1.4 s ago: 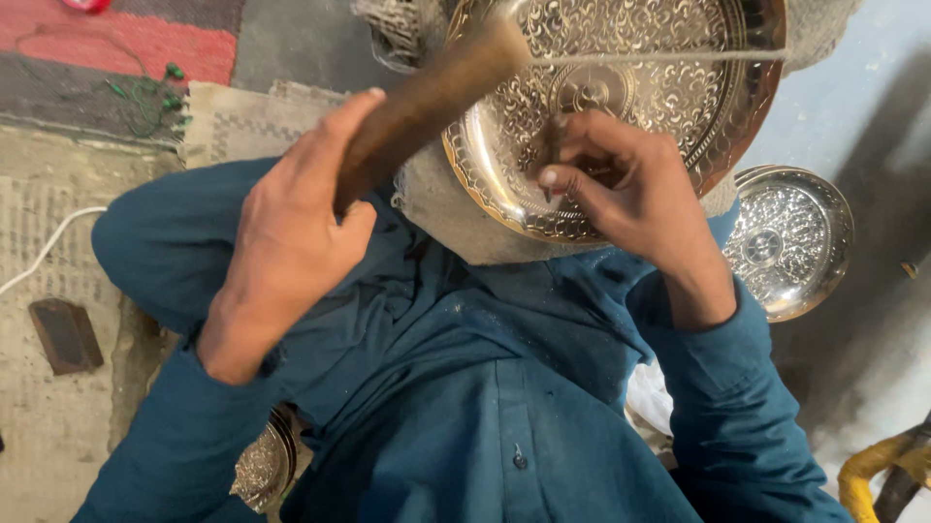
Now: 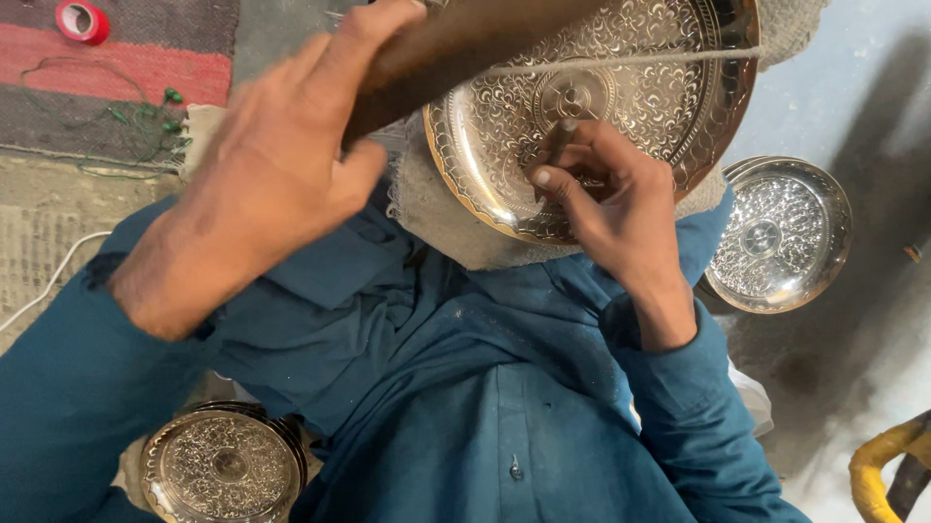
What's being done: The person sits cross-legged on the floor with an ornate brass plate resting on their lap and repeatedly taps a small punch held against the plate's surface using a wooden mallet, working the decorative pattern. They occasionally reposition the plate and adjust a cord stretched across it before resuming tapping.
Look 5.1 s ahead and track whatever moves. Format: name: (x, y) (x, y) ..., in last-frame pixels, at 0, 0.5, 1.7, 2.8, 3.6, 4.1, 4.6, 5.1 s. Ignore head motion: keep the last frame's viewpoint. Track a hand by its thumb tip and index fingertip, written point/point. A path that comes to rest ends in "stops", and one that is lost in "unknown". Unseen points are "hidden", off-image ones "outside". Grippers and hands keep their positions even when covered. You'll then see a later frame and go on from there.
wooden mallet stick: (422, 61) (408, 61) (403, 118) (422, 165) (416, 210) (384, 166) (415, 189) (409, 173)
small metal punch: (554, 153) (554, 151) (553, 155) (533, 164) (516, 164) (521, 162) (522, 166) (514, 168)
left hand: (359, 133)/(411, 26) (345, 129)/(414, 51) (354, 135)/(413, 62) (389, 236)/(387, 144) (413, 273)/(391, 202) (399, 249)/(364, 169) (381, 240)/(392, 153) (387, 240)/(380, 154)
right hand: (540, 178)/(550, 136) (539, 179)/(551, 141) (539, 180)/(547, 139) (535, 195)/(535, 163) (529, 195)/(522, 161) (528, 192)/(521, 161) (526, 193)/(527, 171) (523, 193)/(522, 170)

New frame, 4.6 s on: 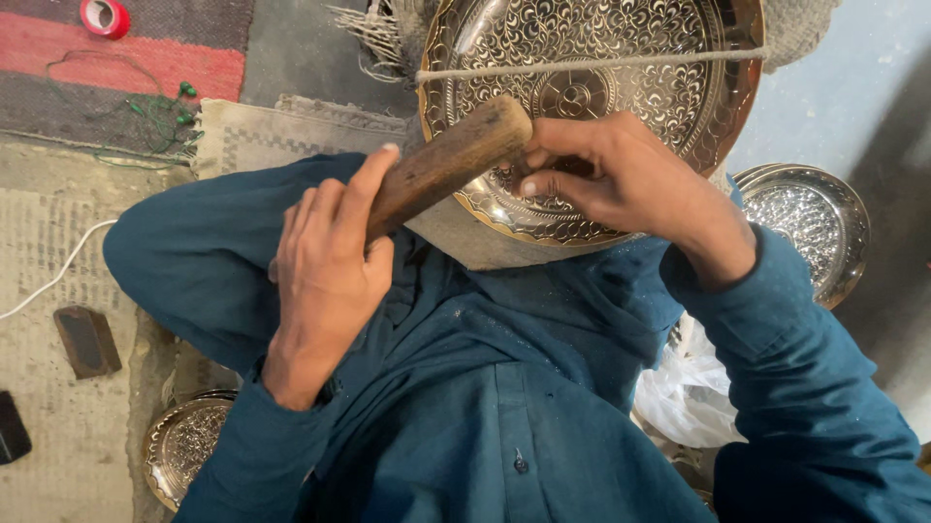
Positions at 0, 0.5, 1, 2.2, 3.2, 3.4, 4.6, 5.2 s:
wooden mallet stick: (410, 185) (400, 167) (393, 180) (407, 134) (398, 154) (394, 163) (409, 157) (411, 151)
small metal punch: (521, 164) (511, 166) (531, 149) (525, 147) (522, 151) (521, 153) (539, 148) (538, 148)
left hand: (375, 236)/(385, 147) (379, 235)/(367, 145) (385, 245)/(366, 160) (368, 197)/(365, 88) (366, 205)/(373, 118) (357, 207)/(377, 125) (394, 230)/(376, 150) (361, 193)/(397, 102)
right hand: (523, 192)/(526, 170) (519, 193)/(520, 169) (530, 183)/(530, 149) (524, 180)/(528, 151) (520, 184)/(527, 156) (519, 184)/(527, 162) (533, 175)/(543, 151) (529, 169)/(541, 149)

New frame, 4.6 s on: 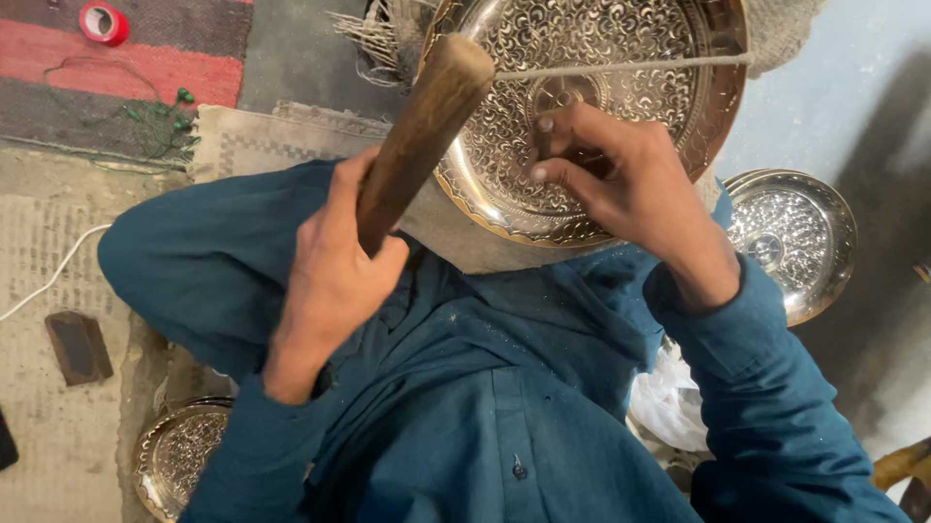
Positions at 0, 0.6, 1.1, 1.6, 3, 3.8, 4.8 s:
wooden mallet stick: (409, 153) (411, 147) (406, 137) (391, 102) (385, 115) (378, 134) (398, 375)
small metal punch: (543, 144) (541, 144) (536, 136) (530, 142) (533, 138) (568, 119) (770, 131)
left hand: (394, 229)/(374, 145) (359, 191)/(397, 95) (362, 185)/(383, 92) (371, 178)/(369, 83) (366, 194)/(349, 106) (337, 211)/(329, 120) outside
right hand: (537, 171)/(547, 146) (532, 166)/(544, 145) (532, 168)/(539, 146) (529, 167)/(527, 143) (528, 171)/(534, 152) (565, 140)/(579, 143) (794, 84)/(821, 75)

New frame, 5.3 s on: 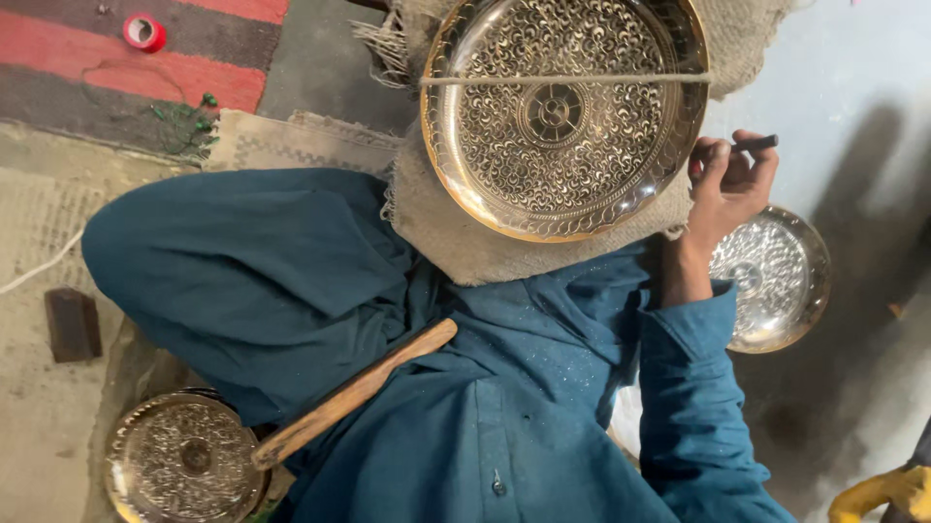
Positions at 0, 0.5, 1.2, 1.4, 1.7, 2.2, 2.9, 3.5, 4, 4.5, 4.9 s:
wooden mallet stick: (355, 392) (355, 392) (355, 392) (355, 392) (389, 370) (360, 367) (390, 178) (402, 134) (390, 122) (399, 109) (396, 130)
small metal punch: (742, 147) (762, 154) (785, 116) (791, 131) (845, 174) (583, 155) (532, 172) (537, 165) (534, 162) (530, 165) (524, 162)
large ornate brass plate: (557, 110) (567, 113) (572, 108) (574, 103) (603, 89) stops
beige cord: (564, 80) (564, 80) (586, 82) (587, 84) (613, 62) stops
left hand: (453, 520)/(483, 493) (398, 376)/(400, 361) (450, 171)/(434, 157) (444, 153)/(430, 134) (382, 345)/(371, 338) (343, 388)/(337, 376) (380, 265)/(367, 205) (378, 223)/(393, 109) (361, 205)/(379, 91) (371, 207)/(398, 105) (369, 197)/(393, 101)
right hand: (730, 112)/(751, 103) (751, 124)/(771, 111) (742, 109)/(741, 97) (750, 119)/(762, 103) (814, 204)/(825, 174) (576, 180)/(577, 143) (529, 199)/(519, 172) (538, 193)/(538, 178) (535, 189)/(530, 171) (534, 191)/(538, 174) (534, 188)/(530, 165)

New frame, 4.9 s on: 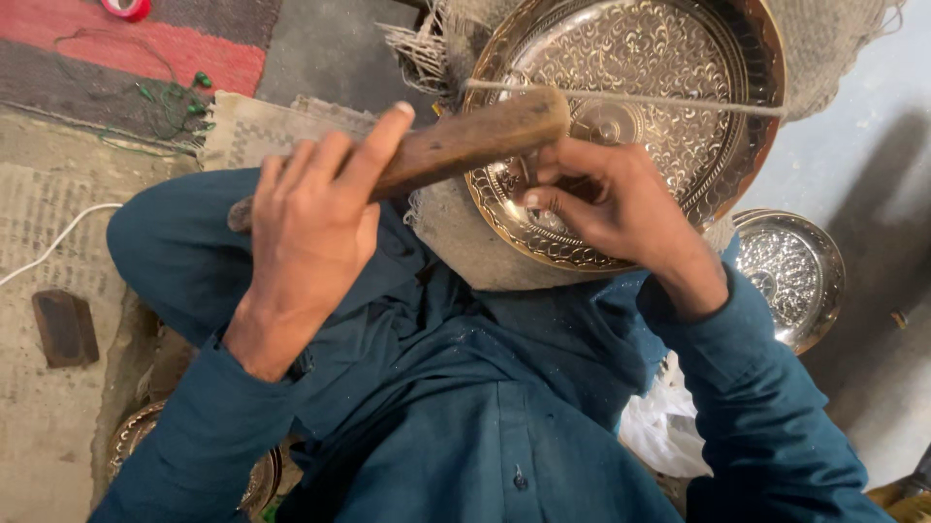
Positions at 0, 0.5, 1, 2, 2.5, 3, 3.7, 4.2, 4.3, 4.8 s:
wooden mallet stick: (410, 160) (423, 138) (406, 120) (385, 142) (433, 130) (427, 132) (440, 98) (431, 146) (441, 116) (376, 84)
small metal punch: (527, 171) (527, 171) (522, 172) (535, 159) (536, 158) (534, 155) (531, 156) (532, 165) (529, 157) (547, 137)
left hand: (370, 203)/(399, 113) (382, 195)/(384, 99) (380, 189)/(363, 104) (373, 230)/(352, 148) (387, 202)/(384, 108) (366, 187)/(400, 85) (387, 177)/(400, 78) (372, 187)/(408, 97) (381, 179)/(400, 84) (355, 172)/(326, 71)
right hand: (536, 197)/(532, 174) (531, 199)/(539, 178) (525, 200)/(523, 177) (538, 189)/(536, 147) (533, 189)/(534, 154) (534, 189)/(538, 164) (535, 184)/(536, 163) (535, 184)/(530, 162) (533, 184)/(531, 162) (548, 170)/(538, 137)

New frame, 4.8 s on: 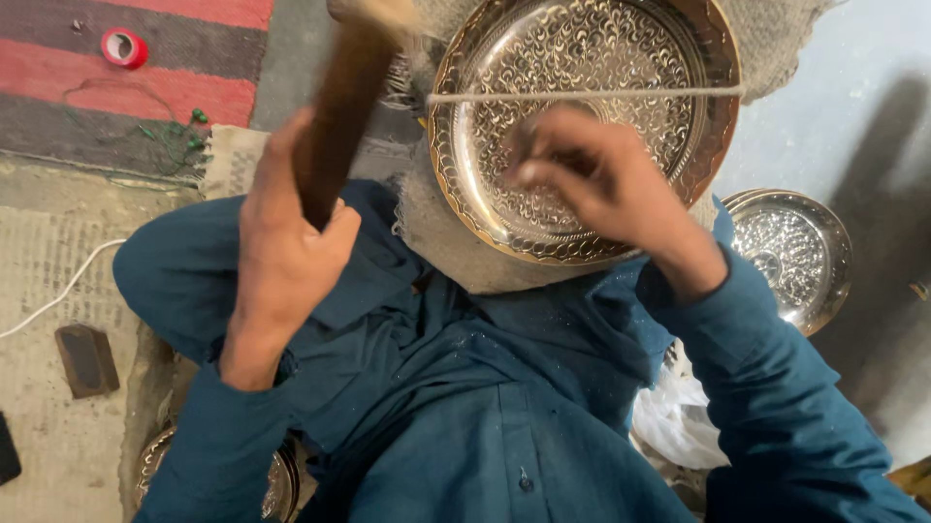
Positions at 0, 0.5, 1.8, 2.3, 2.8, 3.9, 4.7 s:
wooden mallet stick: (340, 119) (396, 188) (354, 143) (383, 176) (425, 120) (394, 113) (411, 102)
small metal punch: (521, 147) (524, 155) (576, 110) (556, 148) (562, 144) (557, 139) (557, 135)
left hand: (342, 197)/(304, 108) (397, 264)/(374, 189) (343, 218)/(320, 130) (383, 255)/(361, 181) (375, 204)/(376, 102) (354, 114)/(417, 51) (367, 132)/(412, 43)
right hand: (525, 178)/(512, 148) (521, 187)/(524, 161) (563, 135)/(576, 137) (545, 165)/(546, 139) (549, 159)/(558, 136) (541, 154)/(551, 118) (540, 158)/(548, 125)

